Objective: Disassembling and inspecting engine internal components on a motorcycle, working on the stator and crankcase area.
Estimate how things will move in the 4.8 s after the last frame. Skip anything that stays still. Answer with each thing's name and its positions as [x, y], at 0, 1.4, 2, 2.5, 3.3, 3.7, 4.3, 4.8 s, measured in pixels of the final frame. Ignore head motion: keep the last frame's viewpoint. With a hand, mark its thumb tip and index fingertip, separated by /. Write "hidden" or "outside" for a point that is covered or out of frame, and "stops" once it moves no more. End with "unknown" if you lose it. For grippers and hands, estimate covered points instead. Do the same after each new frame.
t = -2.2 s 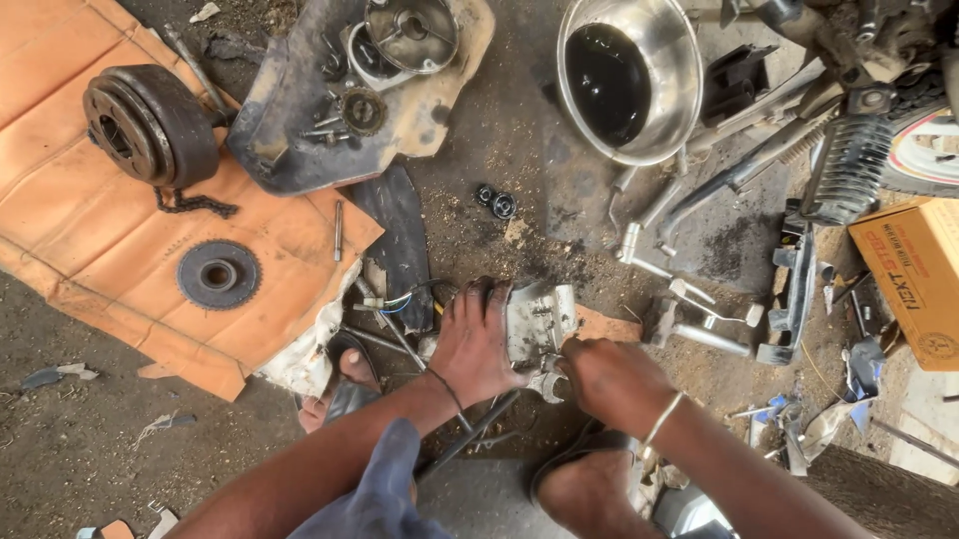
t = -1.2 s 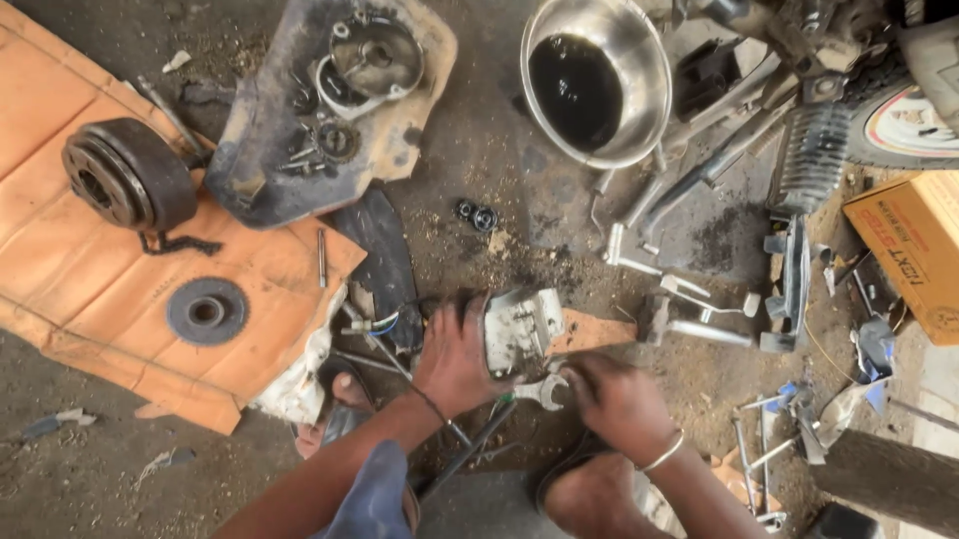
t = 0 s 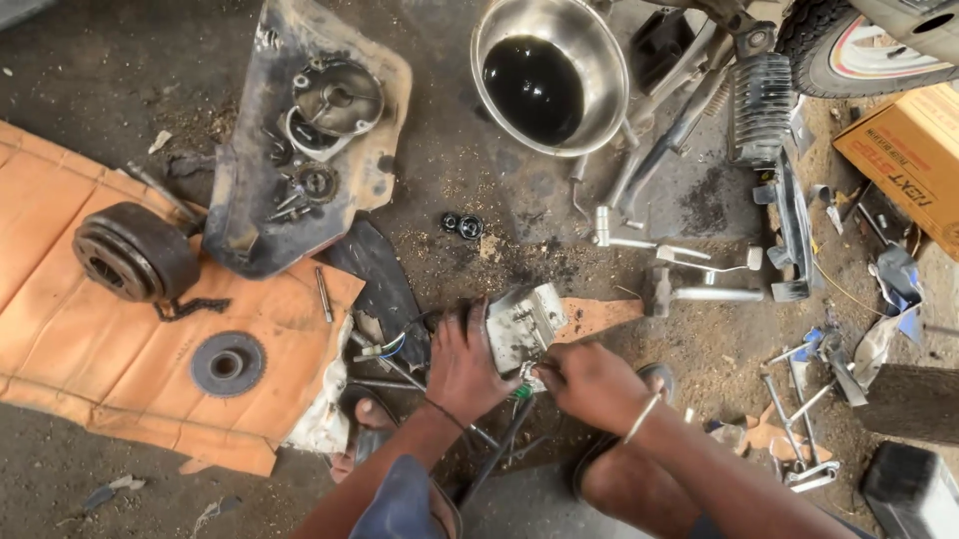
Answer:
silver stator cover with copper coils: [518, 326] [525, 327] [521, 327] [514, 332] [512, 330] [511, 330] [497, 330] [493, 326]
metal scraper with yellow handle: [536, 367] [567, 334] [600, 316] [564, 323] [554, 339] [557, 338] [567, 339] [597, 295]
left hand: [520, 380]/[475, 299] [522, 369]/[490, 304] [519, 373]/[481, 306] [505, 380]/[468, 310] [501, 368]/[470, 308] [496, 369]/[473, 307] [484, 369]/[458, 313] [480, 364]/[450, 311]
right hand: [544, 372]/[551, 377] [578, 371]/[587, 370] [609, 321]/[625, 334] [570, 330]/[566, 324] [563, 367]/[566, 342] [573, 355]/[570, 334] [578, 348]/[577, 331] [601, 319]/[600, 304]

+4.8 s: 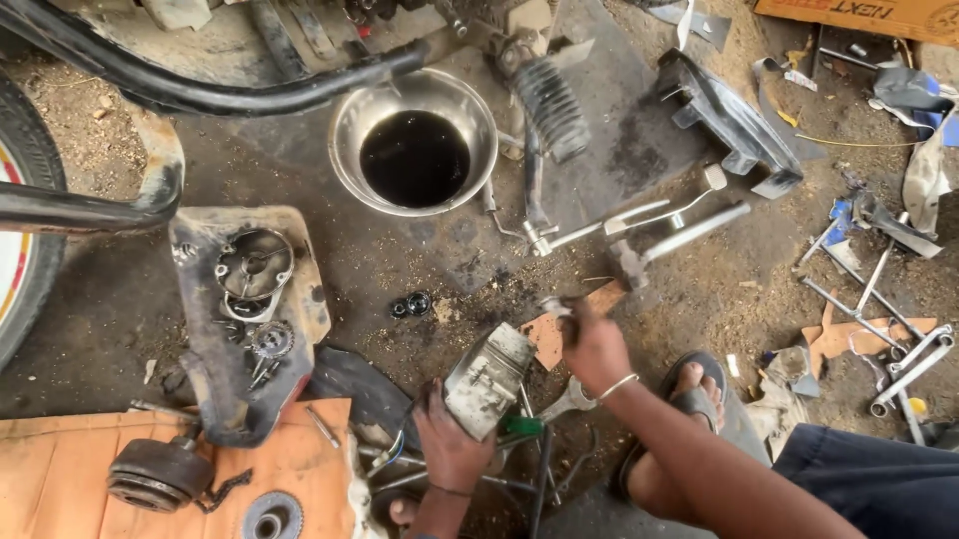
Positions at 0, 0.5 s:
metal scraper with yellow handle: [559, 310] [577, 328]
right hand: [572, 332]/[568, 316] [564, 363]/[559, 325]

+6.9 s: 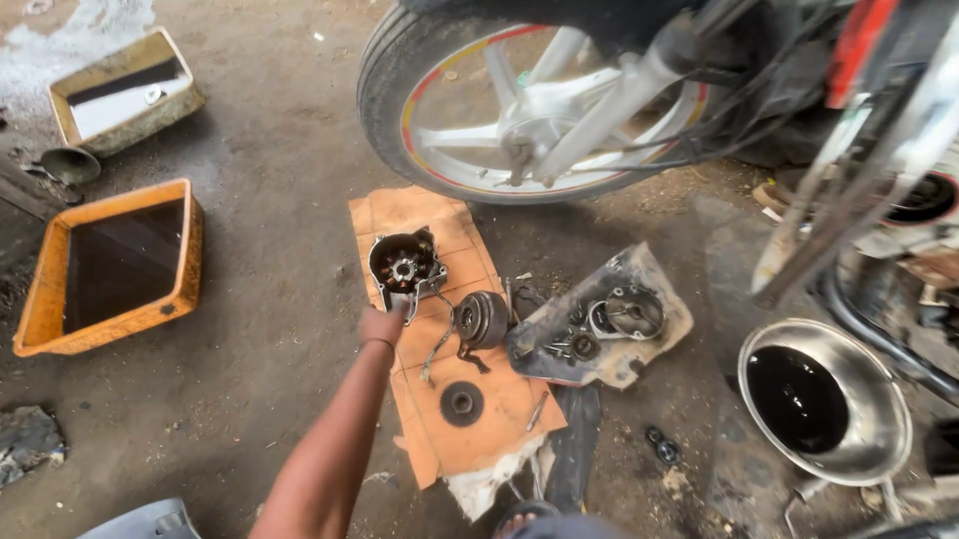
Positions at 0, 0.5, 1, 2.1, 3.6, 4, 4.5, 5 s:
silver stator cover with copper coils: [405, 268] [402, 258] [520, 396] outside outside [601, 538] outside [601, 525]
metal scraper with yellow handle: hidden hidden hidden hidden outside [671, 520] outside [677, 488]
left hand: [412, 301]/[387, 311] [392, 291]/[403, 298] [466, 418]/[464, 420] outside outside outside outside outside

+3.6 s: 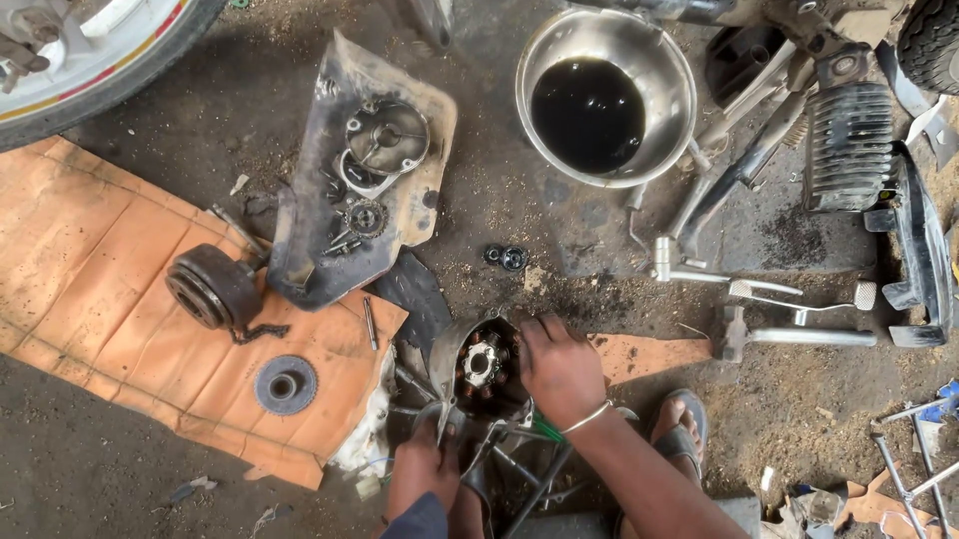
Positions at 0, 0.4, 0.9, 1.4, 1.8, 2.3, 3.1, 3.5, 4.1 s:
silver stator cover with copper coils: [482, 370] [477, 371] [486, 369] [472, 360] [469, 360] [468, 356] [464, 351] [473, 350] [465, 356]
metal scraper with yellow handle: [521, 344] [508, 333] [556, 351] [499, 293] [498, 300] [555, 299] [533, 423] [528, 442] [565, 417]
left hand: [448, 438]/[441, 425] [451, 439]/[441, 437] [446, 434]/[440, 424] [442, 421]/[439, 423] [446, 419]/[443, 421] [446, 418]/[443, 417] [436, 421]/[435, 414] [442, 418]/[437, 422] [437, 429]/[435, 419]
right hand: [527, 340]/[525, 320] [503, 333]/[507, 325] [566, 367]/[555, 336] [503, 318]/[481, 299] [507, 324]/[480, 300] [562, 324]/[519, 299] [538, 421]/[538, 422] [537, 446]/[529, 438] [590, 436]/[561, 410]

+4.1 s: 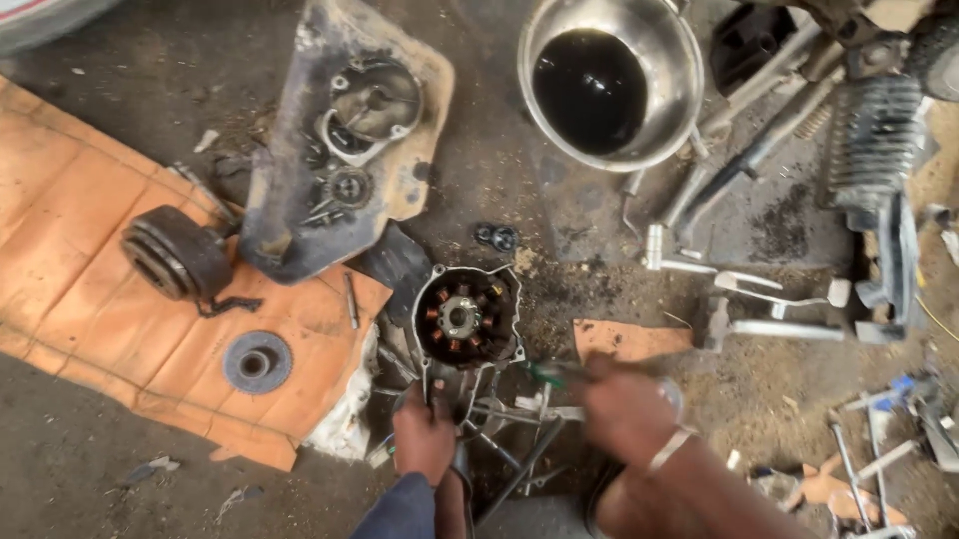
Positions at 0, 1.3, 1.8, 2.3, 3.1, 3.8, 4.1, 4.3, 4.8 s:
silver stator cover with copper coils: [466, 320] outside outside stops
metal scraper with yellow handle: [569, 382] hidden hidden outside [774, 173] outside outside outside outside
left hand: [437, 394]/[434, 384] outside outside outside outside outside outside outside outside

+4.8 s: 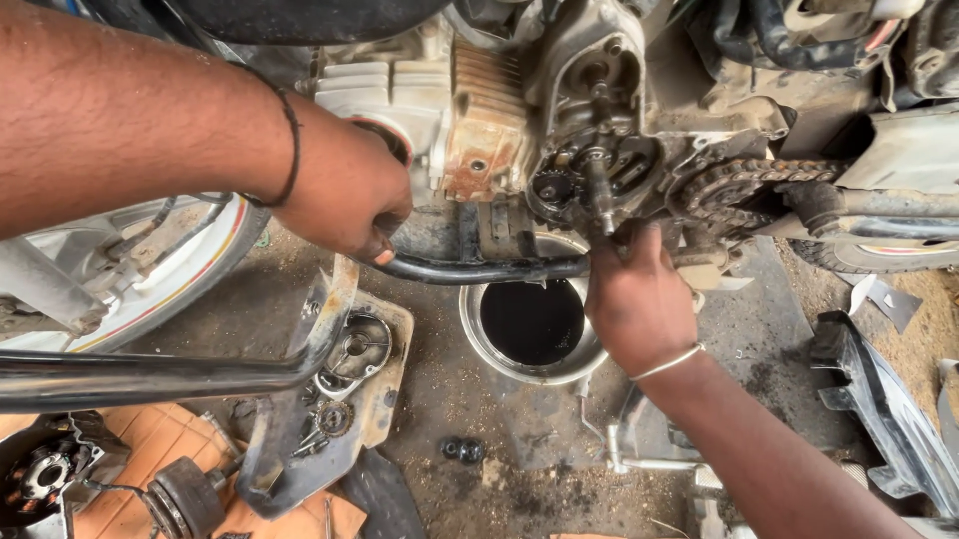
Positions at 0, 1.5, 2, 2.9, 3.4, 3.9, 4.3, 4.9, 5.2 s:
metal scraper with yellow handle: [604, 240] [583, 252] [576, 232] [562, 239] [575, 224] [578, 224] [576, 218] stops
left hand: [386, 257]/[362, 234] [428, 204]/[504, 150] [421, 169]/[517, 115] [461, 102]/[513, 80] [468, 104]/[528, 77] [469, 101]/[534, 70] [466, 103]/[536, 66] [484, 92]/[539, 56] [478, 90]/[547, 57]
right hand: [599, 259]/[594, 239] [577, 252]/[583, 247] [570, 243]/[581, 234] [564, 223]/[547, 228] [570, 234]/[576, 225] [563, 246]/[575, 219] [562, 242]/[600, 211] [564, 234]/[592, 213] [558, 239]/[587, 216]

